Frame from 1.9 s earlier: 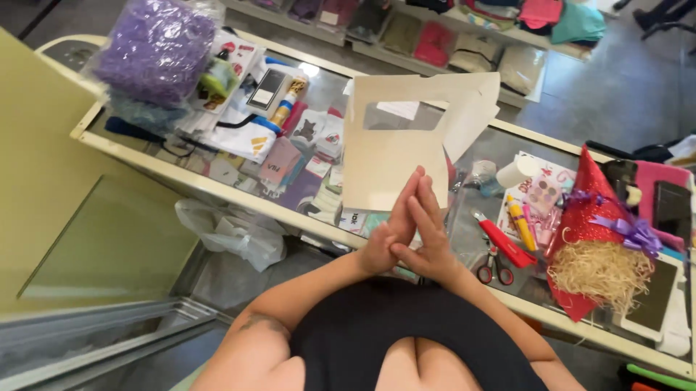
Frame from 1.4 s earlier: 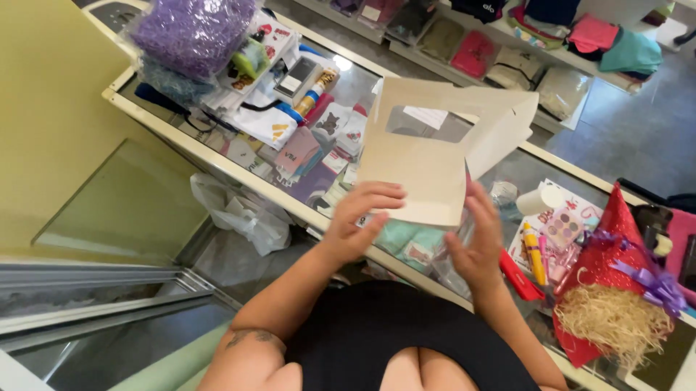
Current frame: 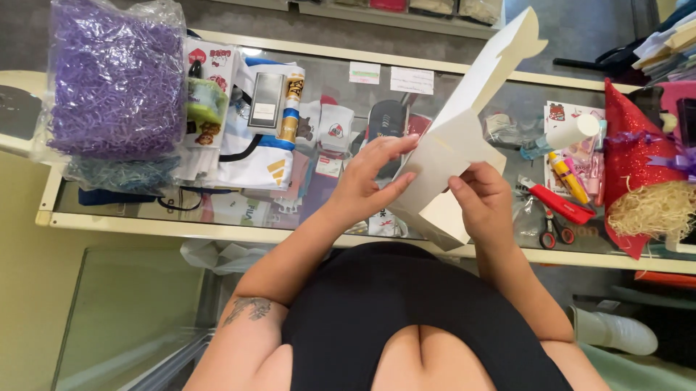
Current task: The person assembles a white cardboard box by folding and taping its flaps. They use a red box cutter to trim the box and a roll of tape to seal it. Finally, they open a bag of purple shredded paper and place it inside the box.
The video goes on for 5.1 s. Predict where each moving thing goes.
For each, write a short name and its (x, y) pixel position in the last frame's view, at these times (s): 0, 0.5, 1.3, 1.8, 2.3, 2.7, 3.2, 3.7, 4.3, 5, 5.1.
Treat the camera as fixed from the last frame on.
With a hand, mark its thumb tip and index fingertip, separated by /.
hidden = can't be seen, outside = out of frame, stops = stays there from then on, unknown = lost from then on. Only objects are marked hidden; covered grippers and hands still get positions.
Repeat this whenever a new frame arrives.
white cardboard window box: (457, 152) (451, 147) (452, 136) (449, 143) (451, 146) (454, 147) (458, 141) (464, 142) (470, 145) stops
left hand: (414, 177)/(417, 139) (415, 172)/(412, 133) (439, 192)/(421, 146) (434, 183)/(426, 145) (448, 169)/(430, 130) (446, 167)/(427, 130) (456, 172)/(429, 123) (460, 174)/(433, 125) (455, 184)/(461, 143) (449, 187)/(460, 148) (439, 189)/(454, 146)
right hand: (454, 180)/(456, 166) (450, 166)/(441, 169) (440, 157)/(443, 153) (525, 143)/(547, 113) (466, 141)/(493, 129) (477, 136)/(493, 129) (468, 149)/(499, 126) (470, 146)/(515, 116) (472, 153)/(518, 121) (467, 161)/(517, 109) (463, 163)/(512, 108)

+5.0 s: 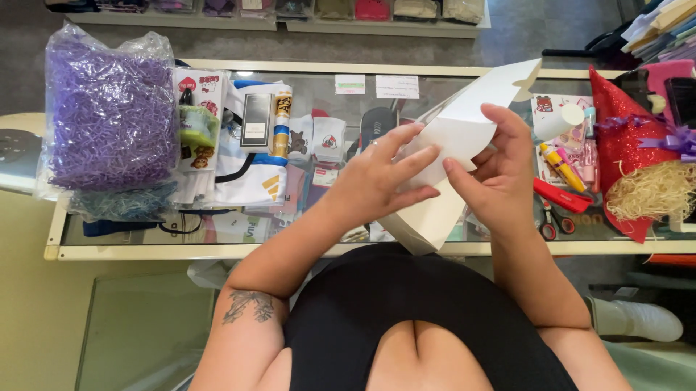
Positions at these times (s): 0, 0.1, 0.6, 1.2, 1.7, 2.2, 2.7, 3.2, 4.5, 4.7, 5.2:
white cardboard window box: (451, 150) (449, 149) (442, 147) (444, 144) (451, 129) (439, 121) (422, 128) (434, 122) stops
red box cutter: (559, 194) (559, 194) (559, 194) (559, 194) (559, 194) (559, 194) (554, 183) (532, 204) (495, 212) stops
left hand: (435, 189)/(441, 150) (426, 191)/(435, 149) (411, 178)/(427, 140) (427, 189)/(435, 139) (433, 168)/(445, 108) (377, 181)/(376, 198) (376, 202)/(385, 191) (429, 197)/(433, 183) (466, 180)/(466, 161) stops
right hand: (450, 162)/(493, 108) (447, 164)/(487, 107) (441, 159)/(475, 98) (439, 164)/(475, 102) (429, 188)/(468, 130) (445, 218)/(465, 182) (552, 193)/(557, 174) (534, 220)/(520, 189) (493, 229)/(493, 193) stops

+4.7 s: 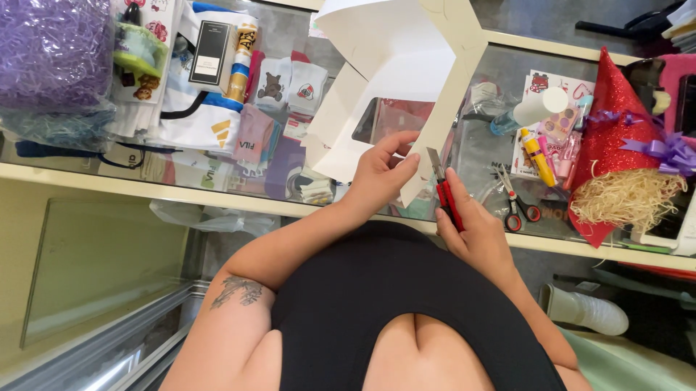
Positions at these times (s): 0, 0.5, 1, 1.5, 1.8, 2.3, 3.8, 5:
white cardboard window box: (391, 87) (393, 86) (392, 84) (395, 85) (407, 88) (405, 89) (410, 93) (406, 94)
red box cutter: (446, 195) (445, 196) (445, 198) (466, 197) (500, 184) (499, 177) (478, 154) (474, 155)
left hand: (416, 157)/(422, 136) (417, 158)/(422, 134) (421, 156)/(426, 131) (418, 154)/(425, 132) (424, 158)/(438, 140) (427, 159)/(441, 139) (434, 165)/(437, 143) (432, 163)/(439, 147)
right hand: (439, 213)/(447, 174) (440, 216)/(446, 175) (439, 217)/(446, 175) (467, 211)/(465, 181) (519, 189)/(470, 172) (521, 184)/(470, 165) (445, 161)/(475, 130) (440, 162)/(471, 128)

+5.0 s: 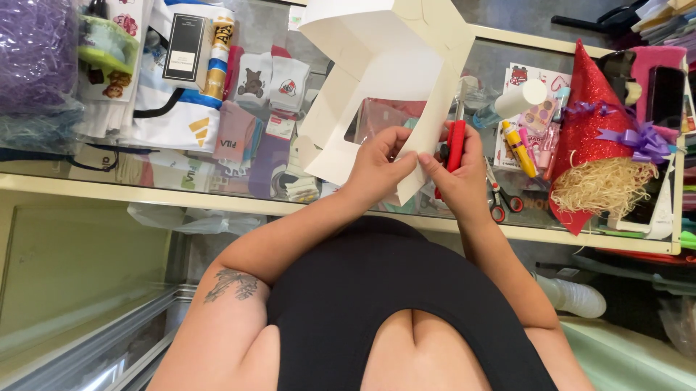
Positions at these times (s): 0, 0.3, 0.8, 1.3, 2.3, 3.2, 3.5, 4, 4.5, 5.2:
white cardboard window box: (386, 87) (386, 87) (377, 80) (370, 94) (361, 91) (394, 76) (392, 82) (401, 94) (402, 92) (408, 92)
red box cutter: (455, 147) (456, 147) (547, 173) (544, 158) (463, 151) (461, 176) (461, 176) hidden hidden hidden
left hand: (414, 156)/(420, 140) (413, 156)/(420, 140) (381, 154)/(390, 132) (359, 182)/(370, 172) (350, 179)/(357, 171) (380, 178)/(328, 84) (378, 152)/(355, 108) (383, 151)/(369, 109) (387, 154)/(361, 106) (394, 153)/(367, 104)
right hand: (422, 154)/(452, 120) (423, 155)/(451, 121) (548, 177)/(555, 159) (545, 152)/(554, 136) (461, 169)/(471, 143) (379, 150)/(379, 134) (397, 165)/(397, 123) (408, 111)/(433, 105) (394, 122)/(415, 116) (398, 121)/(410, 110)

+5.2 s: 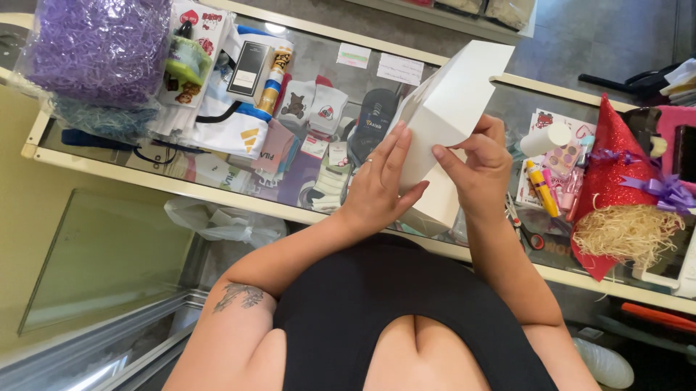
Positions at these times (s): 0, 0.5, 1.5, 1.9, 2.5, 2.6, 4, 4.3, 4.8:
white cardboard window box: (446, 125) (448, 122) (445, 123) (445, 130) (395, 134) (393, 128) (359, 119) (362, 119) (343, 105)
left hand: (426, 179)/(408, 132) (426, 176)/(411, 132) (422, 179)/(417, 140) (423, 180)/(403, 132) (339, 122)/(322, 76) (328, 120)/(316, 71) (376, 136)/(374, 137) (370, 136)/(372, 132) (394, 155)/(395, 143)
right hand: (434, 150)/(446, 141) (457, 142)/(467, 133) (441, 143)/(454, 141) (445, 145)/(459, 144) (447, 163)/(480, 105) (438, 170)/(466, 111) (410, 161)/(410, 150) (418, 162)/(408, 155) (409, 179)/(411, 165)

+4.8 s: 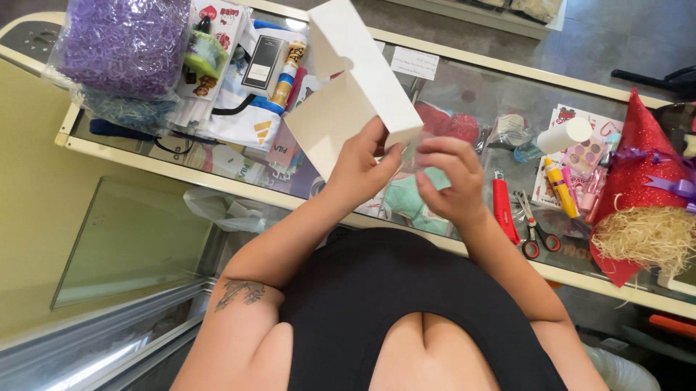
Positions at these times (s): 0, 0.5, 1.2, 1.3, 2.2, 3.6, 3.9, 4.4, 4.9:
white cardboard window box: (350, 96) (411, 116) (396, 117) (399, 118) (391, 119) (372, 122) (376, 129) stops
left hand: (400, 147)/(402, 135) (414, 185)/(422, 159) (410, 159)/(411, 155) (412, 160)/(413, 157) (413, 159)/(414, 154) (427, 170)/(423, 167) (423, 169)/(421, 172) stops
right hand: (414, 171)/(416, 158) (424, 175)/(430, 152) (451, 177)/(455, 162) (455, 175)/(455, 164) (468, 158)/(477, 149) (472, 170)/(473, 153) (460, 179)/(462, 173) (456, 179)/(441, 178) (458, 182)/(437, 180)

